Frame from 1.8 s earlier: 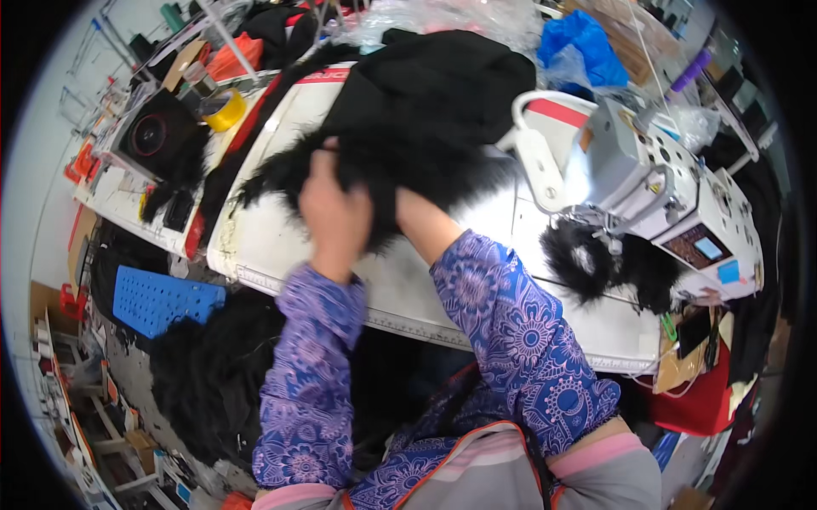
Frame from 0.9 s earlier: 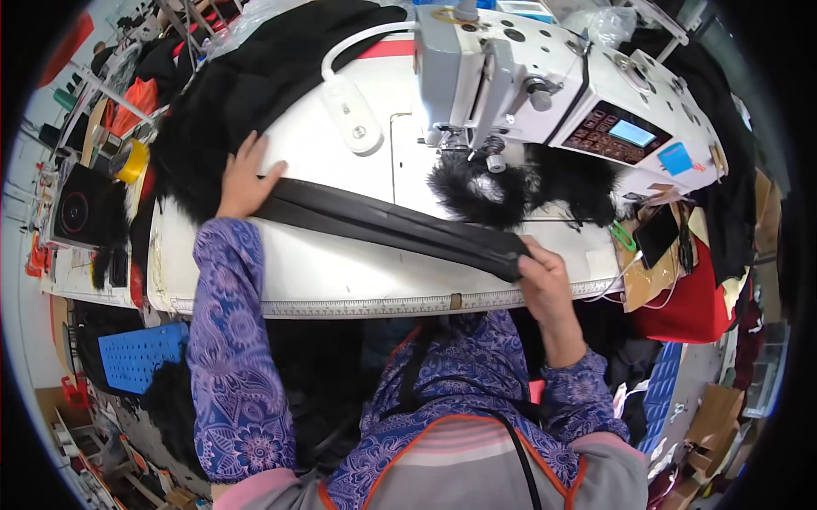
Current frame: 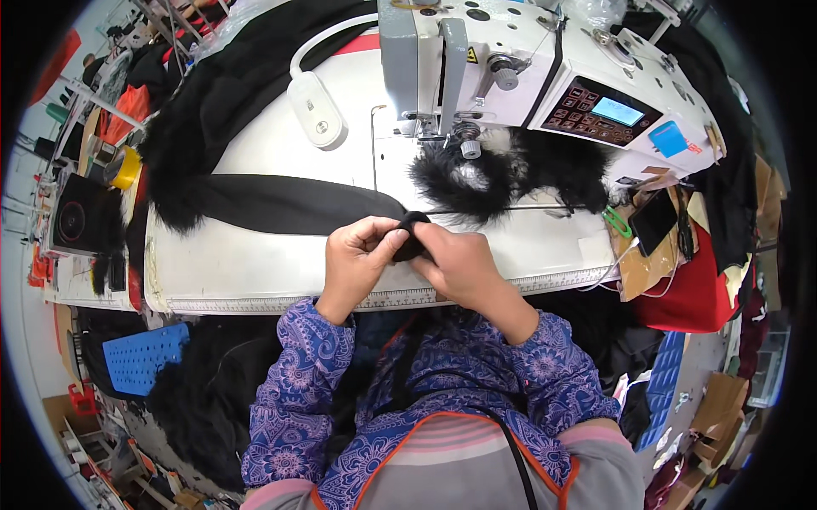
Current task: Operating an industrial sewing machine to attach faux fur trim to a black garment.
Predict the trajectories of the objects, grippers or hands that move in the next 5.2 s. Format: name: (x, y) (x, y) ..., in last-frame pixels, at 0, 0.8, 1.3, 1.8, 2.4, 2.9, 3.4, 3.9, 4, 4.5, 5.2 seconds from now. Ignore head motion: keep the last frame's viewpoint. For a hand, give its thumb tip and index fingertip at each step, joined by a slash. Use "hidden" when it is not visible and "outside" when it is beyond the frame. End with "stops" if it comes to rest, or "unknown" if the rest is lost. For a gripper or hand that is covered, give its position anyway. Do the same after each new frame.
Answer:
black garment with fur collar: (255, 200) (266, 206) (259, 207) (251, 208) (259, 209) (243, 212) (234, 212) (194, 204) (192, 203) (208, 203) (218, 208)
black faux fur cuff ring: (465, 180) (465, 180) (457, 176) (457, 222) (405, 285) (382, 265) (374, 244) (366, 230) (361, 233) (369, 230) (376, 229)
left hand: (402, 235)/(400, 230) (376, 225)/(365, 219) (365, 243)/(371, 231) (357, 242)/(356, 242) (384, 282)/(395, 231) (350, 247)/(372, 227) (364, 253)/(356, 242) (307, 164)/(290, 187) (311, 154)/(297, 183) (339, 182)/(341, 189) (382, 186)/(387, 189)
right hand: (414, 259)/(415, 238) (460, 274)/(461, 262) (473, 188)/(483, 161) (503, 230)/(505, 219) (443, 269)/(443, 235) (414, 265)/(406, 251) (403, 237)/(397, 208) (427, 246)/(408, 230) (413, 250)/(396, 234) (400, 257)/(388, 240) (410, 233)/(404, 218)

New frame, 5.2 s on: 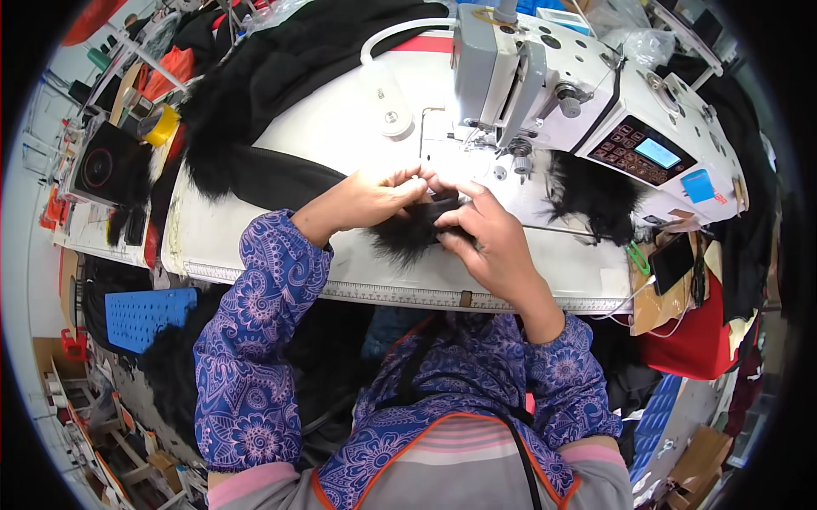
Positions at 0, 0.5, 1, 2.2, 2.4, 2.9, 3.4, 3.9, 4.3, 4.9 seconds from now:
black garment with fur collar: (259, 178) (264, 177) (267, 176) (268, 142) (274, 139) (287, 137) (283, 138) stops
black faux fur cuff ring: (415, 227) (423, 225) (421, 222) (431, 196) (450, 182) (457, 182) stops
left hand: (426, 186)/(429, 190) (420, 235)/(434, 201) (375, 200)/(379, 169) (426, 195)/(435, 166) (443, 174)/(447, 150) (449, 199)/(455, 185) (444, 202)/(454, 188) (442, 203)/(451, 192) (449, 196)/(454, 181) (431, 202)/(456, 189)
right hand: (447, 237)/(443, 221) (447, 237)/(449, 220) (457, 236)/(448, 221) (453, 226)/(447, 211) (473, 203)/(469, 191) (477, 190)/(476, 186) (479, 197)/(467, 178) (474, 198)/(468, 187) (472, 197)/(470, 184) (483, 208)/(470, 191)

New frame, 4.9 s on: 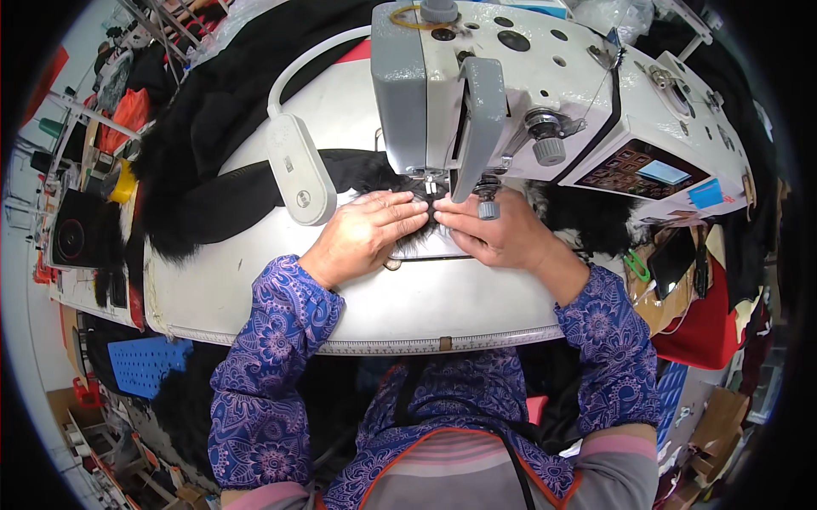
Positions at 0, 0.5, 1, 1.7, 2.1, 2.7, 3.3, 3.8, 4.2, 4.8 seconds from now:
black faux fur cuff ring: (425, 210) (423, 203) (423, 203) (423, 205) (424, 199) (434, 229) (430, 225) (425, 228) (421, 228) (425, 222)
left hand: (400, 235)/(425, 217) (398, 220)/(418, 194) (408, 227)/(418, 188) (408, 226)/(417, 189) (407, 219)/(417, 187) (420, 236)/(428, 223) (405, 225)/(411, 215) (405, 222)/(408, 213) (394, 225)/(403, 216) (399, 234)/(416, 215)
right hand: (458, 234)/(440, 218) (453, 226)/(442, 206) (462, 223)/(446, 203) (462, 216)/(444, 198) (463, 210)/(446, 194) (451, 231)/(448, 225) (455, 224)/(452, 219) (451, 222)/(443, 217) (464, 227)/(440, 222) (451, 232)/(435, 207)

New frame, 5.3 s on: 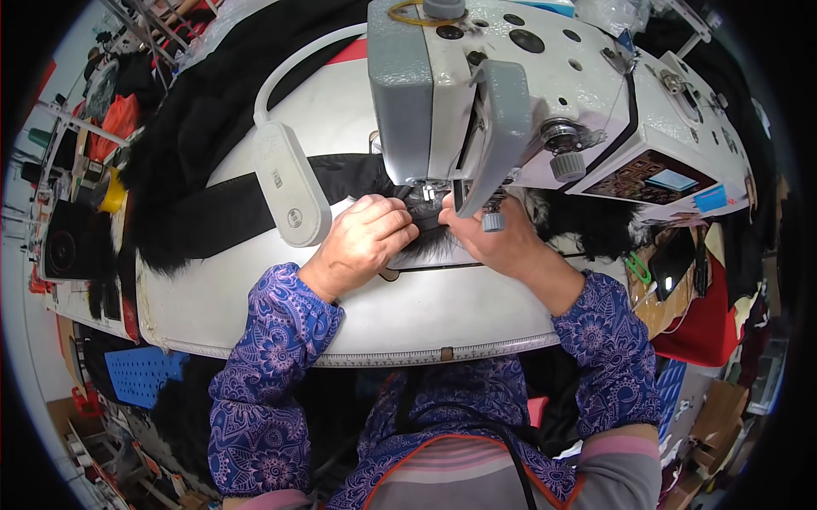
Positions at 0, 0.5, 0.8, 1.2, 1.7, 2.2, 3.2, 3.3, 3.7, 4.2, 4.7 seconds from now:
black faux fur cuff ring: (429, 235) (431, 231) (429, 222) (432, 213) (431, 212) (419, 203) (426, 233) stops
left hand: (399, 242)/(413, 226) (406, 243)/(422, 230) (409, 244)/(415, 219) (411, 240)/(419, 207) (411, 235)/(418, 204) (386, 208)/(398, 193) (409, 231)/(413, 222) (409, 231)/(413, 222) (405, 231)/(411, 222) (401, 235)/(408, 227) (406, 233)/(419, 218)
right hand: (453, 222)/(442, 217) (465, 231)/(442, 227) (462, 219)/(446, 215) (475, 210)/(444, 204) (472, 204)/(446, 200) (468, 212)/(464, 202) (452, 220)/(449, 220) (451, 222)/(448, 222) (452, 230)/(442, 226) (445, 224)/(449, 218) (448, 229)/(448, 220)

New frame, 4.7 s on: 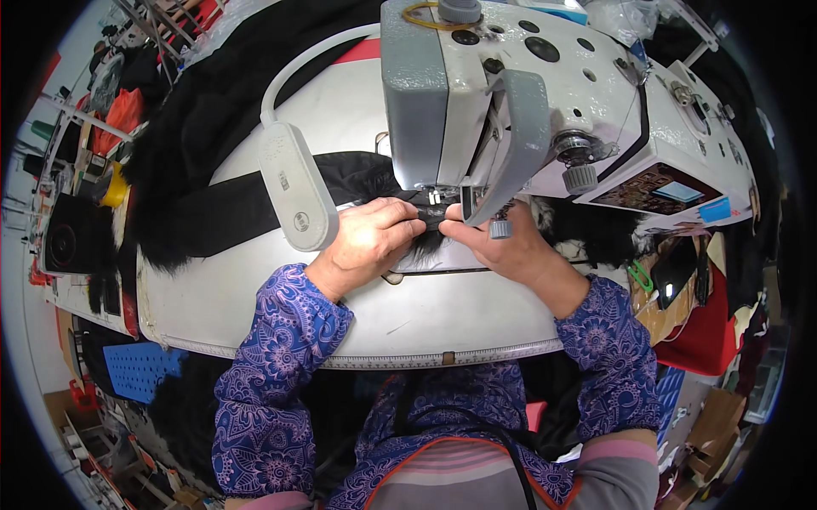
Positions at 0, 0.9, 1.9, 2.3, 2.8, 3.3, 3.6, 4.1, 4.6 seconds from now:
black faux fur cuff ring: (430, 236) (423, 233) (425, 229) (426, 220) (425, 214) (418, 214) (413, 208) (429, 227) (434, 237)
left hand: (408, 237)/(421, 222) (401, 226)/(418, 215) (392, 233)/(416, 218) (392, 229)/(416, 212) (397, 223)/(414, 206) (395, 219)/(414, 204) (390, 210)/(401, 193) (400, 232)/(409, 216) (410, 238)/(424, 225)
right hand: (450, 233)/(450, 225) (447, 233)/(444, 230) (458, 228)/(448, 225) (462, 214)/(455, 211) (482, 214)/(451, 209) (484, 207)/(451, 202) (483, 218)/(461, 205) (466, 217)/(473, 210) (459, 232)/(452, 220)

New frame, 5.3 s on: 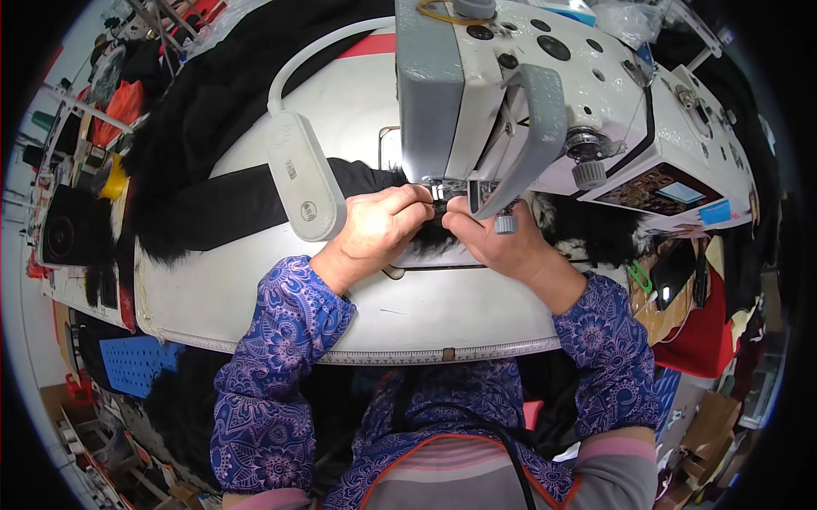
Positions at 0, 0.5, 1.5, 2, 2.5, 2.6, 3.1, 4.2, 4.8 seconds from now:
black faux fur cuff ring: (433, 231) (433, 230) (438, 226) (433, 206) (426, 208) (428, 204) (430, 224) stops
left hand: (419, 220)/(427, 212) (420, 223)/(422, 215) (402, 243)/(423, 233) (396, 221)/(420, 205) (397, 217)/(415, 200) (399, 216)/(416, 200) (412, 225)/(422, 212) (410, 232)/(416, 223) (405, 236)/(415, 228)
right hand: (455, 230)/(455, 222) (454, 236)/(454, 226) (465, 237)/(454, 231) (465, 214)/(459, 204) (474, 209)/(450, 201) (477, 208)/(454, 200) (456, 225)/(449, 211) (458, 219)/(463, 213) (457, 232)/(449, 225)

